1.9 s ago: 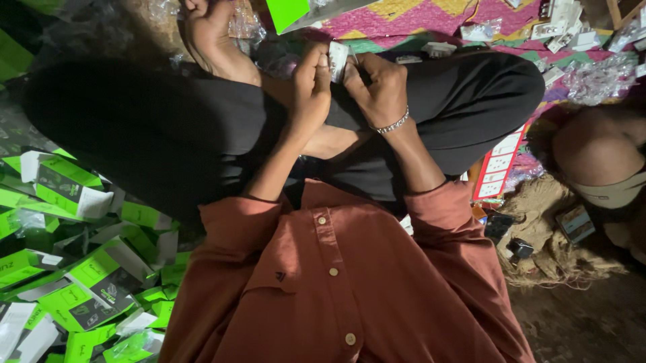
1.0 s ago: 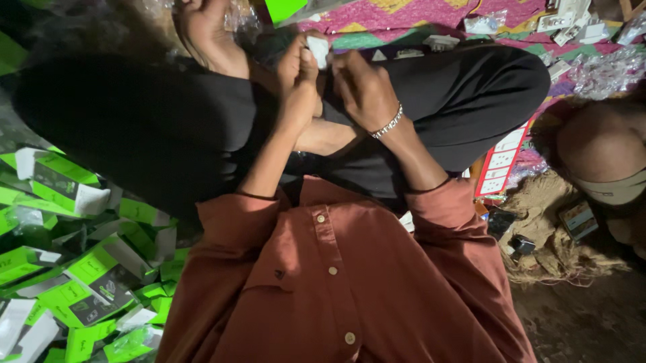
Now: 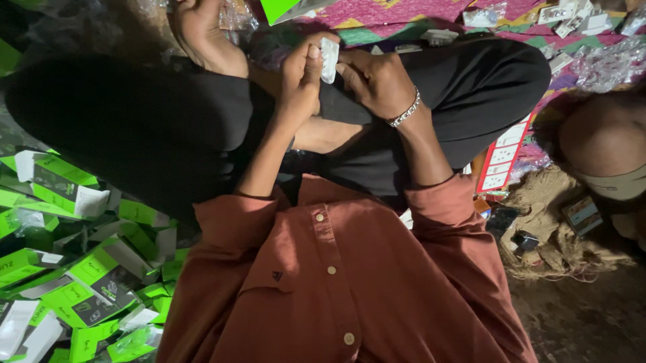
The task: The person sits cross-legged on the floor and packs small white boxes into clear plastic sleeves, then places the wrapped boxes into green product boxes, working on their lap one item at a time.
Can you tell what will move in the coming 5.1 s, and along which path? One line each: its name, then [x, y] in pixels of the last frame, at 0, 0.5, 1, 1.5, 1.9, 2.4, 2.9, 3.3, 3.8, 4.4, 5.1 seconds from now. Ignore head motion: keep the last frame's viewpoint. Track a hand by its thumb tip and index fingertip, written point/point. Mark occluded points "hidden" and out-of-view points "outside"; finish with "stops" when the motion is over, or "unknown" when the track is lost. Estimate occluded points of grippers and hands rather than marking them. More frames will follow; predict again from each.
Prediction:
small white switch module: [329, 59] [327, 58] [301, 58] [310, 52] [318, 54] [327, 49] [324, 53] [323, 47] [317, 54] [331, 82] [319, 53]
yellow-handled screwdriver: hidden hidden hidden hidden hidden hidden hidden hidden [345, 63] [351, 59] [358, 54]
left hand: [316, 47]/[335, 44] [320, 47]/[332, 38] [304, 56]/[294, 25] [298, 47]/[303, 22] [307, 52]/[309, 27] [319, 47]/[327, 35] [316, 44]/[325, 44] [332, 57]/[327, 34] [328, 60]/[322, 36] [323, 59]/[340, 49] [312, 55]/[318, 32]
right hand: [338, 71]/[338, 59] [335, 68]/[339, 59] [349, 53]/[353, 50] [324, 71]/[325, 64] [327, 61]/[332, 63] [338, 58]/[342, 53] [333, 65]/[340, 59] [332, 63]/[343, 74] [328, 71]/[340, 69] [381, 23]/[381, 26] [330, 58]/[328, 58]

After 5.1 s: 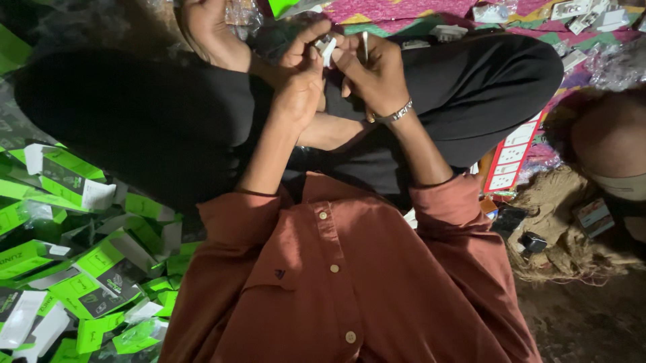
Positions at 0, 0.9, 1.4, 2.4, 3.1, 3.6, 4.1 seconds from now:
small white switch module: [326, 49] [332, 53] [329, 58] [304, 51] [301, 53] [299, 51] [311, 53]
yellow-handled screwdriver: [365, 50] [352, 51] [354, 55] [371, 46] hidden hidden [374, 58]
left hand: [319, 51]/[325, 28] [323, 42]/[332, 32] [321, 44]/[336, 43] [328, 50]/[326, 35] [332, 59]/[322, 23] [335, 55]/[321, 23] [342, 52]/[340, 47]
right hand: [336, 54]/[335, 54] [335, 60]/[346, 64] [338, 64]/[344, 65] [353, 49]/[359, 45] [336, 62]/[343, 48] [342, 53]/[351, 42] [343, 65]/[345, 58]

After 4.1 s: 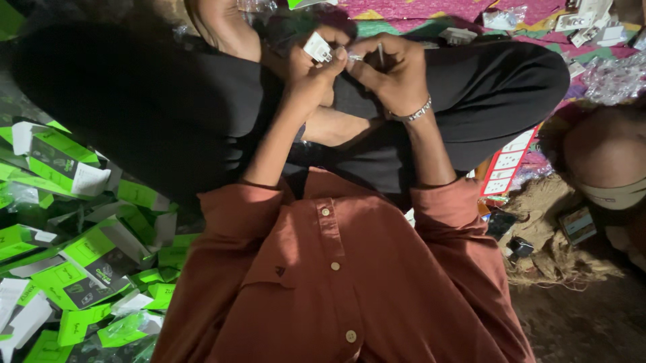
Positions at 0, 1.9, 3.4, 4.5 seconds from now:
yellow-handled screwdriver: [382, 56] [493, 95] [445, 81] hidden
small white switch module: hidden hidden outside [331, 45]
left hand: [349, 48]/[347, 43] [468, 19]/outside outside [325, 41]/[334, 19]
right hand: [350, 61]/[353, 55] [611, 80]/[602, 30] [528, 13]/[513, 14] [373, 73]/[367, 35]

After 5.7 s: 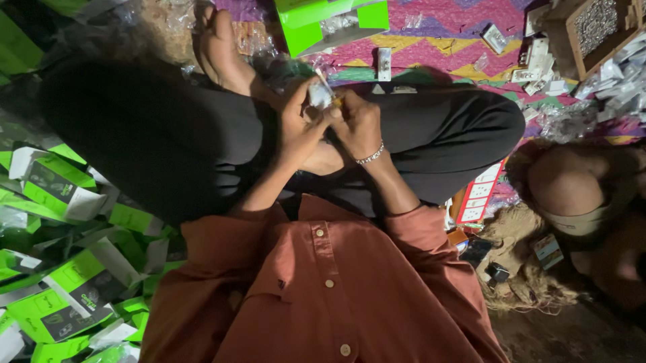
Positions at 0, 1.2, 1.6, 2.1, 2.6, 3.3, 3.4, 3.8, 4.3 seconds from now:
yellow-handled screwdriver: [331, 94] [343, 91] [349, 96] [360, 80] [349, 91] [327, 99] [328, 104] [369, 96] [384, 91]
small white switch module: [319, 96] [318, 100] [295, 81] [332, 93] [330, 95] [309, 99] [308, 102] [316, 101] [318, 104]
left hand: [330, 104]/[319, 77] [316, 104]/[319, 91] [292, 86]/[293, 75] [323, 101]/[320, 90] [317, 104]/[328, 75] [301, 86]/[312, 80] [297, 87]/[311, 85] [327, 98]/[329, 89] [335, 106]/[332, 93]
right hand: [327, 106]/[334, 99] [335, 101]/[333, 90] [337, 105]/[336, 101] [346, 98]/[342, 99] [344, 100]/[339, 104] [335, 109]/[337, 114] [331, 113]/[338, 117] [337, 98]/[351, 108] [353, 89]/[369, 101]

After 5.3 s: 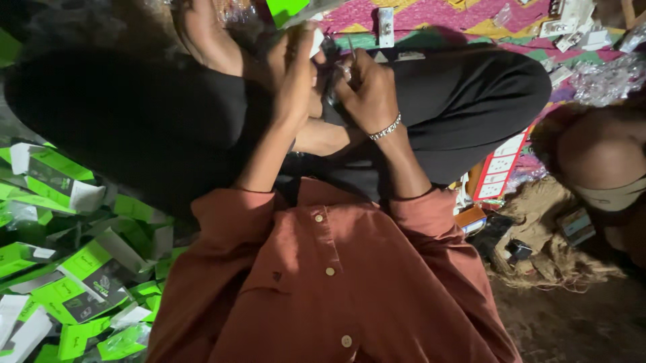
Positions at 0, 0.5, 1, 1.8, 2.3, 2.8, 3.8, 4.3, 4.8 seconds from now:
yellow-handled screwdriver: [352, 52] hidden hidden [337, 72] [331, 73] [340, 80] [353, 69] [348, 73] [343, 76]
small white switch module: [386, 27] hidden hidden [307, 60] [313, 57] [319, 69] [325, 65] [292, 86] [315, 68]
right hand: [338, 79]/[349, 72] [334, 90]/[341, 65] [311, 117]/[315, 88] [350, 83]/[343, 69] [336, 94]/[326, 82] [329, 89]/[332, 79] [336, 75]/[348, 79] [399, 41]/[399, 49] [326, 79]/[338, 89]

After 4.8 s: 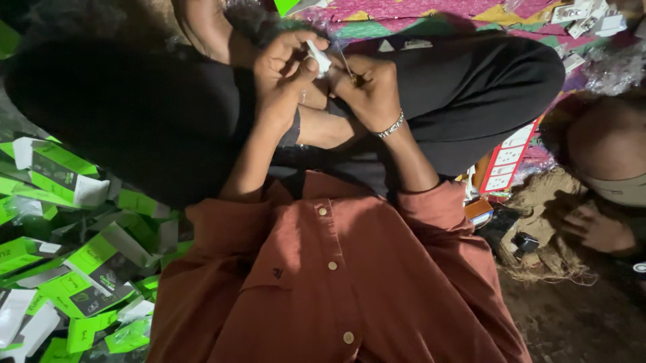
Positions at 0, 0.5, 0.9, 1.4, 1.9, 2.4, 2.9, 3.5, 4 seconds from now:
yellow-handled screwdriver: [347, 67] [342, 66] [339, 66] [335, 66] [339, 68] [359, 53] [362, 52] [339, 52] hidden
small white switch module: [318, 58] [317, 52] [279, 57] [306, 56] [312, 62] [315, 60] [318, 60] [309, 63] [304, 60]
left hand: [320, 62]/[314, 38] [333, 66]/[319, 41] [287, 61]/[283, 35] [303, 57]/[308, 36] [309, 66]/[308, 26] [329, 75]/[328, 31] [330, 71]/[329, 35] [325, 62]/[319, 39] [316, 70]/[310, 39]
right hand: [330, 70]/[342, 80] [331, 65]/[344, 64] [396, 20]/[395, 28] [323, 74]/[328, 57] [331, 72]/[334, 65] [340, 62]/[340, 61] [347, 56]/[360, 51] [329, 77]/[341, 56] [326, 87]/[328, 72]

